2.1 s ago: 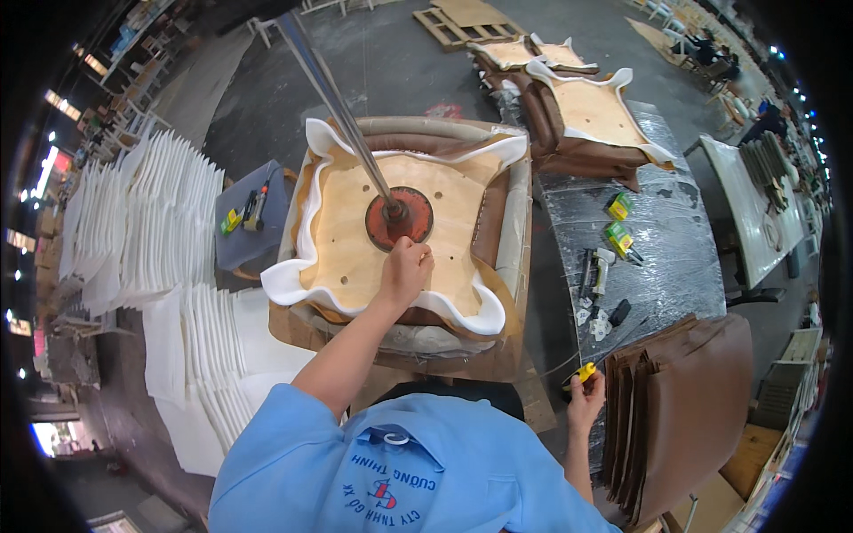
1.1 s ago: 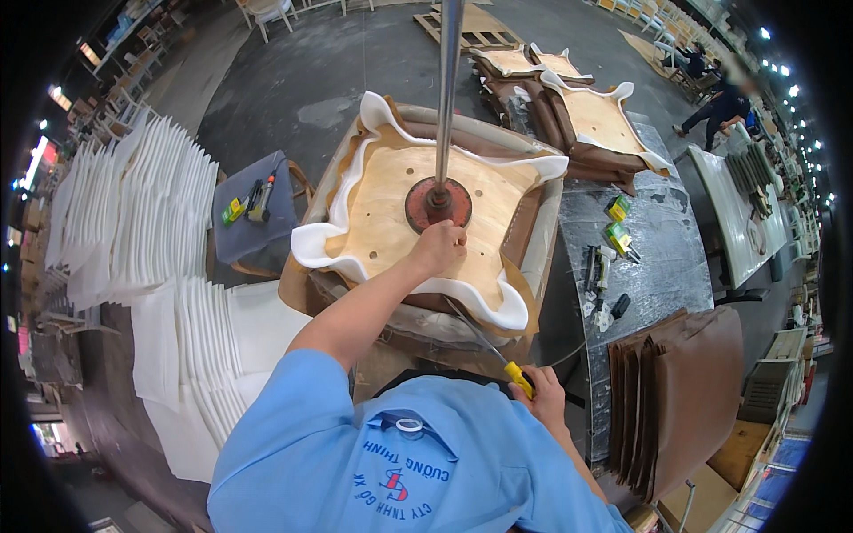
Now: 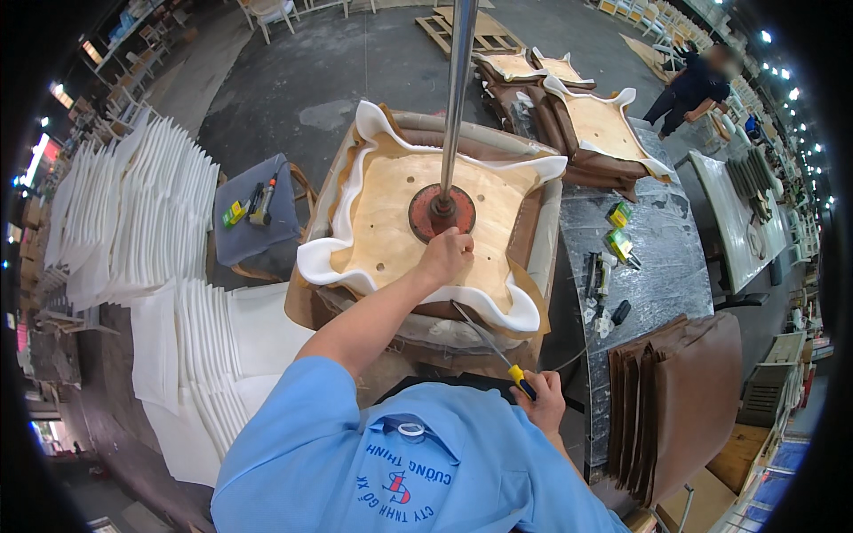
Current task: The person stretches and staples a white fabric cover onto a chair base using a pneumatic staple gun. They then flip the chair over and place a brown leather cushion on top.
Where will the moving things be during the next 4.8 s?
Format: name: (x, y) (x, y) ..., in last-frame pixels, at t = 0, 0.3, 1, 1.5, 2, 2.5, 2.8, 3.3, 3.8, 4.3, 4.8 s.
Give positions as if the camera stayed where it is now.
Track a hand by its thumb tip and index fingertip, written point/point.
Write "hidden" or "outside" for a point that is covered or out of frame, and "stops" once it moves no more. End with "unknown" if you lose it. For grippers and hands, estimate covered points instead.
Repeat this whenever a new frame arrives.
yellow-handled screwdriver: (510, 366) (515, 367) (581, 391) (562, 398) (585, 355) (601, 238) (591, 218) stops
grey pneumatic staple gun: (600, 276) (600, 276) (600, 276) (600, 276) (600, 276) (600, 276) (600, 276) (600, 273) (632, 342) (530, 346) (524, 332)
left hand: (472, 254)/(467, 249) (472, 255)/(468, 250) (462, 258)/(462, 254) (458, 258)/(457, 255) (452, 254)/(451, 251) (534, 281)/(534, 277) (596, 297)/(604, 289) (421, 348)/(420, 324) (445, 324)/(443, 296) (486, 313)/(479, 301) (486, 315)/(481, 305)
right hand: (514, 389)/(526, 374) (531, 366)/(515, 378) (590, 395)/(567, 397) (562, 405)/(556, 410) (582, 364)/(573, 368) (590, 246)/(597, 247) (598, 252)/(602, 250) (591, 282)/(599, 283) (623, 340)/(628, 337) (509, 359)/(520, 335) (510, 351)/(522, 326)

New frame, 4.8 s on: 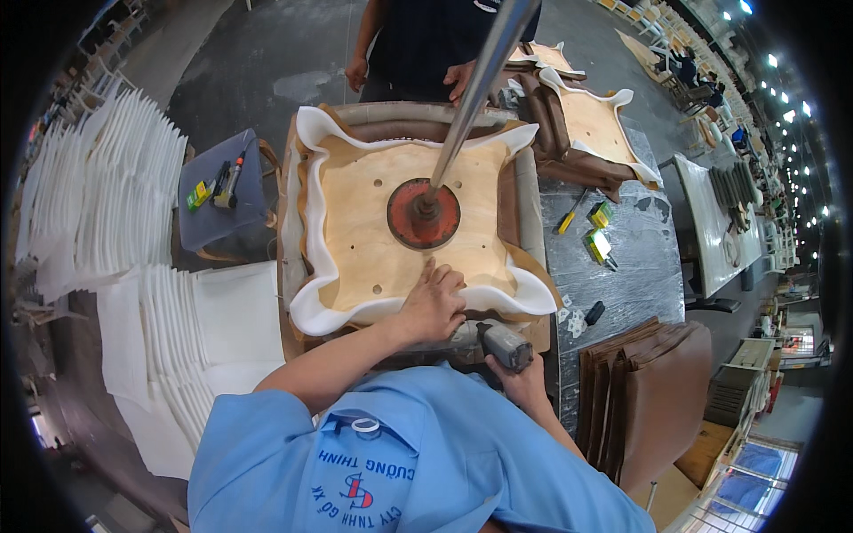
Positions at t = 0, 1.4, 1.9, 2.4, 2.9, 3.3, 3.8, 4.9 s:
grey pneumatic staple gun: (504, 348) (485, 296) (506, 317) (526, 299) (530, 291) (484, 325) (474, 313) (542, 309)
left hand: (461, 321)/(457, 309) (479, 303)/(473, 299) (427, 343)/(425, 339) (430, 332)/(422, 325) (443, 327)/(434, 325) (449, 321)/(438, 323) (451, 318)/(446, 318) (498, 295)/(482, 278)
right hand: (486, 360)/(499, 333) (492, 321)/(498, 311) (496, 336)/(510, 311) (511, 315)/(520, 289) (519, 312)/(530, 288) (479, 351)/(485, 338) (470, 340)/(480, 334) (525, 320)/(529, 316)

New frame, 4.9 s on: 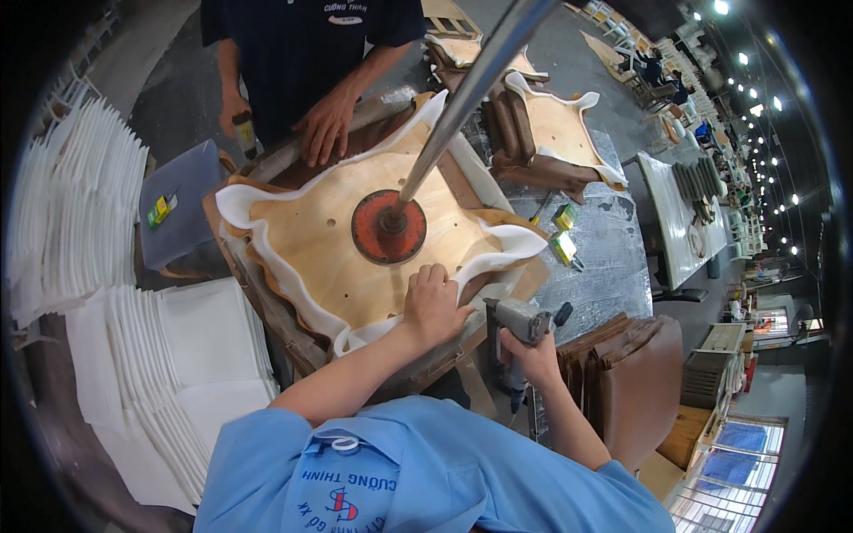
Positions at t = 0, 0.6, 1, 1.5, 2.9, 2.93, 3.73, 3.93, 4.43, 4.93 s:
grey pneumatic staple gun: (517, 326) (503, 296) (497, 289) (502, 295) (490, 302) (490, 303) (489, 302) (494, 300) (487, 312) (489, 310)
left hand: (469, 308)/(452, 292) (465, 298)/(459, 291) (466, 295)/(460, 287) (463, 302)/(455, 295) (461, 310)/(453, 303) (460, 312)/(452, 306) (455, 309)/(448, 303) (452, 315)/(445, 306) stops
right hand: (497, 332)/(501, 327) (489, 312)/(493, 305) (485, 306)/(487, 296) (489, 312)/(491, 302) (478, 316)/(480, 303) (478, 316)/(480, 302) (476, 321)/(477, 303) (478, 321)/(481, 309) (473, 330)/(475, 311) (474, 329)/(478, 316)

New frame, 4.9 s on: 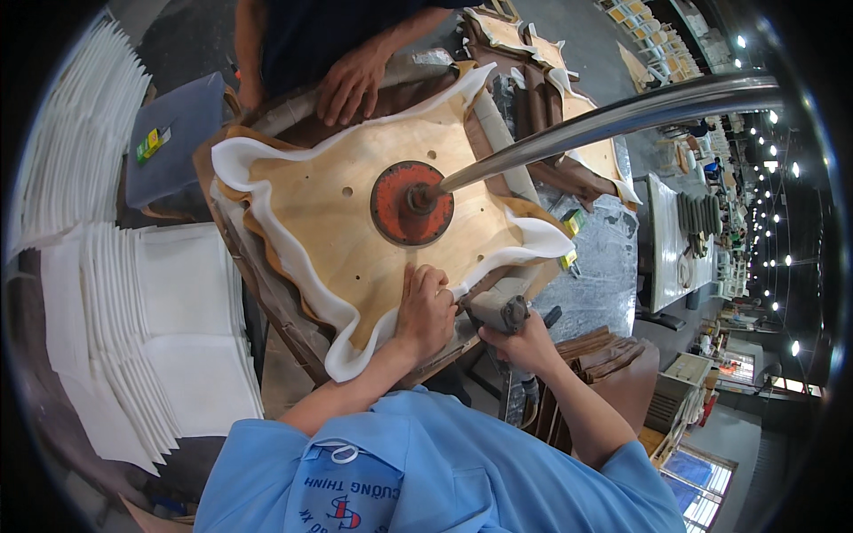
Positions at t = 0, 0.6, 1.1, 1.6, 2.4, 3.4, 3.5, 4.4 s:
grey pneumatic staple gun: (498, 313) (491, 310) (488, 322) (491, 322) (486, 325) (468, 347) (470, 346) (479, 330)
left hand: (453, 310)/(449, 302) (447, 311)/(443, 309) (449, 308)/(445, 307) (442, 312)/(439, 306) (443, 304)/(440, 304) (285, 321)/(300, 303) (286, 317)/(301, 300) (302, 309)/(295, 259)
right hand: (481, 332)/(485, 317) (475, 325)/(479, 310) (470, 337)/(475, 322) (471, 338)/(476, 326) (466, 338)/(472, 326) (451, 356)/(470, 323) (452, 354)/(471, 322) (459, 338)/(476, 308)

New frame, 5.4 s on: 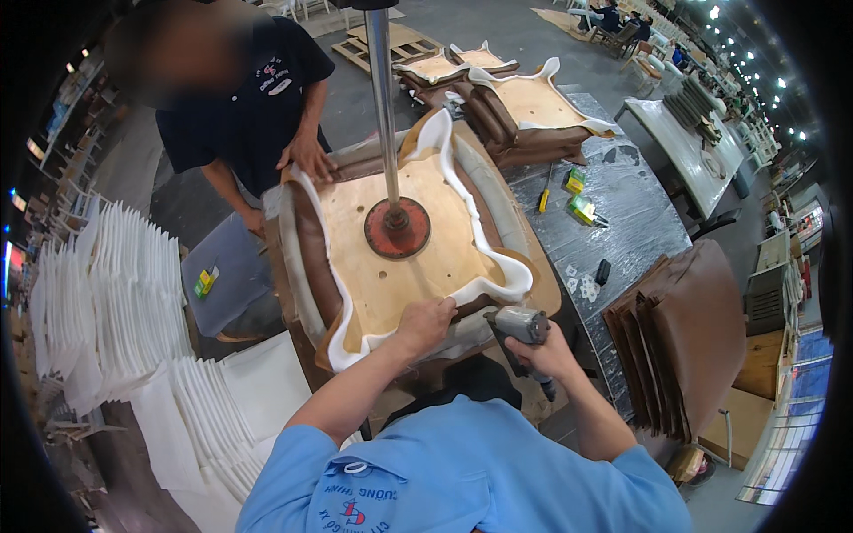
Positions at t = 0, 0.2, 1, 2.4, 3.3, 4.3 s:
grey pneumatic staple gun: (517, 329) (526, 309) (533, 292) (522, 285) (512, 293) (511, 299)
left hand: (454, 314)/(448, 312) (468, 307)/(458, 307) (487, 288)/(480, 292) (482, 335)/(462, 329) (461, 319)/(458, 324) (472, 304)/(463, 300)
right hand: (505, 341)/(509, 326) (509, 322)/(513, 309) (521, 305)/(524, 295) (508, 303)/(509, 278) (499, 309)/(504, 303) (493, 312)/(499, 307)

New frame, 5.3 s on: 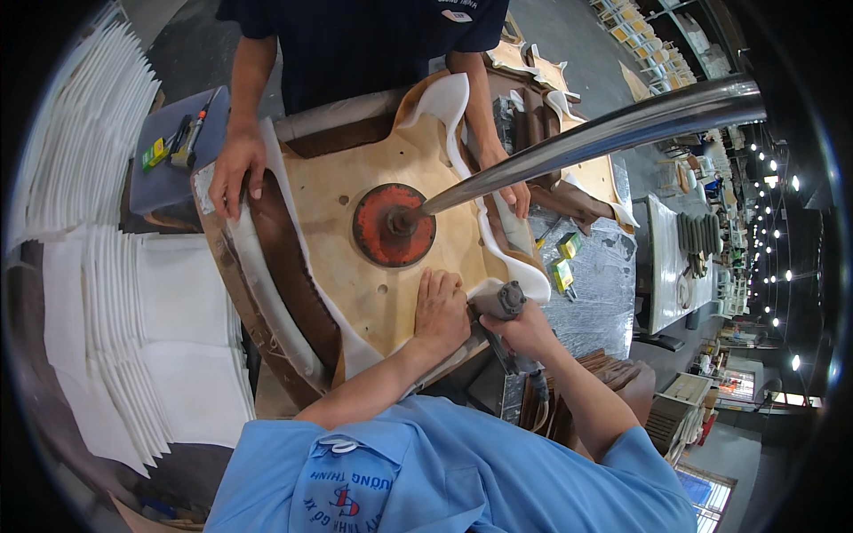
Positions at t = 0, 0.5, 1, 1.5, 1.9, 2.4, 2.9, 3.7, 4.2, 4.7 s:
grey pneumatic staple gun: (498, 305) (496, 312) (494, 302) (490, 307) (491, 313) (487, 310) (480, 316) (471, 326) (471, 327) (503, 353)
left hand: (465, 308)/(462, 296) (461, 312)/(455, 304) (456, 314)/(452, 306) (454, 311)/(451, 306) (450, 315)/(447, 308) (444, 318)/(441, 314) (437, 320)/(437, 315) (432, 320)/(430, 311) (423, 311)/(428, 308) (413, 346)/(421, 343)
right hand: (482, 318)/(488, 315) (482, 326)/(487, 320) (479, 318)/(484, 313) (473, 324)/(477, 317) (474, 330)/(479, 322) (467, 329)/(474, 319) (460, 332)/(467, 321) (455, 344)/(463, 334) (451, 342)/(460, 342) (481, 361)/(488, 353)

